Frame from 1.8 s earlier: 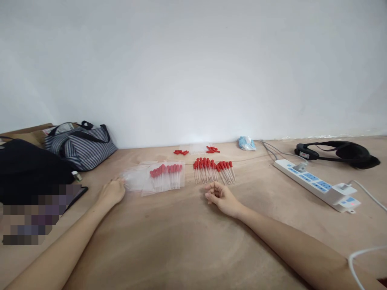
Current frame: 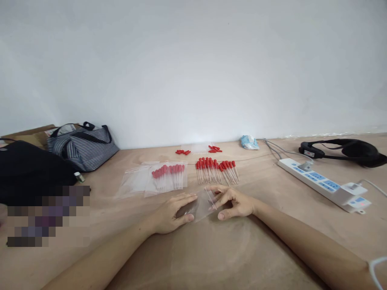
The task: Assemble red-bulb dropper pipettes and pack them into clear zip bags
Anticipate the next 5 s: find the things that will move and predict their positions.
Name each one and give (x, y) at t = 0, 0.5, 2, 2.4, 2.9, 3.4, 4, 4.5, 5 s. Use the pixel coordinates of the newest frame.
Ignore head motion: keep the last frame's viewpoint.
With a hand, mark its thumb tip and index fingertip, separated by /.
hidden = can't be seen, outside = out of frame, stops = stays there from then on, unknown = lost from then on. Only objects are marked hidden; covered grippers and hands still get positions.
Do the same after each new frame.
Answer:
clear zip bag: (198, 209) (201, 207) (206, 206) stops
red-bulb dropper pipette: (236, 170) (234, 171) (209, 200) (205, 209) stops
red-bulb dropper pipette: hidden hidden (235, 170) (235, 170) (235, 172) (232, 175) (208, 200) (205, 206) (205, 206)
right hand: (221, 223)/(211, 213) (225, 168)/(228, 164) (217, 198)/(218, 196) (221, 195)/(219, 198) (227, 169)/(231, 172) (232, 168)/(235, 164) (221, 192)/(222, 190) (228, 180)/(229, 179) unknown

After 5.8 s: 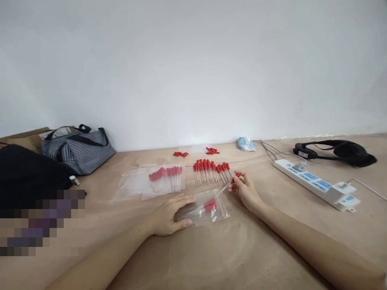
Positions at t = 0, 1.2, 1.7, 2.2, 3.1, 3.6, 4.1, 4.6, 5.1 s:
red-bulb dropper pipette: (229, 184) (201, 205) stops
red-bulb dropper pipette: (230, 172) (233, 174) (234, 172) (227, 186) (201, 201) stops
red-bulb dropper pipette: hidden hidden hidden (227, 172) (227, 172) (227, 172) (227, 177) (228, 185) (225, 192)
right hand: (233, 175)/(236, 174) (231, 172)/(232, 170) (232, 169)/(235, 160) (226, 181)/(233, 175) (211, 198)/(212, 201) (227, 172)/(229, 171) unknown

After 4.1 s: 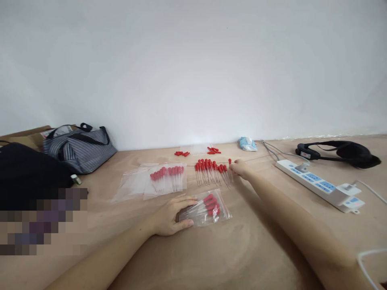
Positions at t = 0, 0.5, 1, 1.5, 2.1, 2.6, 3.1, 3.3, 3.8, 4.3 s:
clear zip bag: (204, 209) (205, 209) (205, 209) (203, 209) (202, 208) (182, 215) (173, 176) (169, 177) stops
clear zip bag: hidden hidden hidden hidden hidden (129, 185) (129, 185) (129, 185) (128, 181) (128, 177)
red-bulb dropper pipette: (230, 178) (231, 186) (228, 192) (207, 206) hidden hidden hidden hidden hidden hidden
left hand: (192, 224)/(199, 204) (192, 223)/(200, 203) (192, 223)/(200, 204) (193, 223)/(200, 201) (194, 221)/(200, 200) (190, 202)/(190, 194) (168, 170)/(160, 164) (151, 171)/(142, 168) unknown

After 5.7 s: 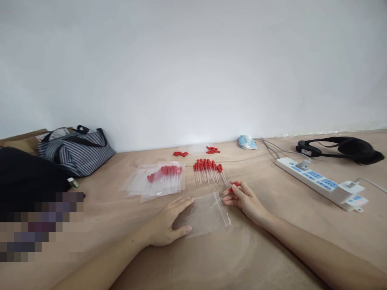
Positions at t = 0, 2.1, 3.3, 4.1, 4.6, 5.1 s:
red-bulb dropper pipette: (227, 191) (207, 216) stops
red-bulb dropper pipette: (223, 174) (227, 170) (208, 206) (205, 208) stops
red-bulb dropper pipette: hidden (222, 175) (222, 175) (223, 174) (236, 186) (235, 184)
left hand: (188, 229)/(193, 200) (188, 234)/(196, 212) (188, 232)/(196, 205) (187, 233)/(197, 210) unknown
right hand: (231, 185)/(230, 184) (222, 159)/(223, 164) (216, 203)/(218, 202) (221, 170)/(222, 170) (239, 175)/(241, 173) (240, 174)/(242, 173)

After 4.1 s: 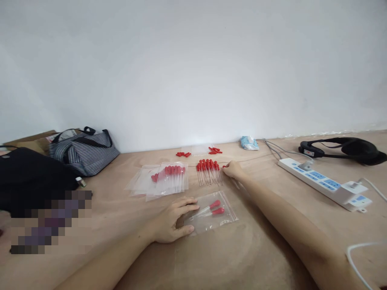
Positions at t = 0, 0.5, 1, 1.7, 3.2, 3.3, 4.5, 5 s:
red-bulb dropper pipette: (226, 174) (239, 185) (238, 184) (222, 196) (211, 210) (211, 210) (211, 210) hidden
red-bulb dropper pipette: hidden hidden hidden (220, 172) (218, 164) (224, 166) (223, 200) (211, 206)
right hand: (223, 170)/(225, 171) (242, 175)/(244, 173) (243, 174)/(245, 173) (227, 192)/(229, 191) (221, 155)/(221, 159) (228, 153)/(228, 159) (229, 196)/(231, 196) (221, 200)/(225, 201)

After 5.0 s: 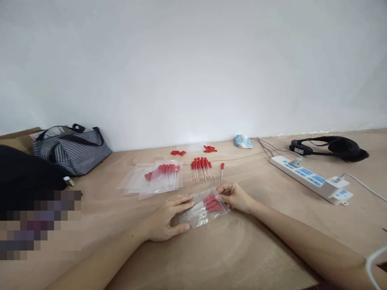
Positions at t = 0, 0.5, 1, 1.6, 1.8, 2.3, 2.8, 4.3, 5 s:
red-bulb dropper pipette: (221, 172) (221, 172) (223, 173) (231, 181) (237, 183) (221, 196) (206, 207) (204, 208) hidden
right hand: (214, 198)/(218, 198) (214, 199)/(219, 204) (222, 167)/(224, 167) (238, 170)/(240, 173) (242, 171)/(243, 173) (227, 187)/(230, 188) (218, 205)/(221, 204) (210, 165)/(214, 171) (211, 169)/(212, 171)

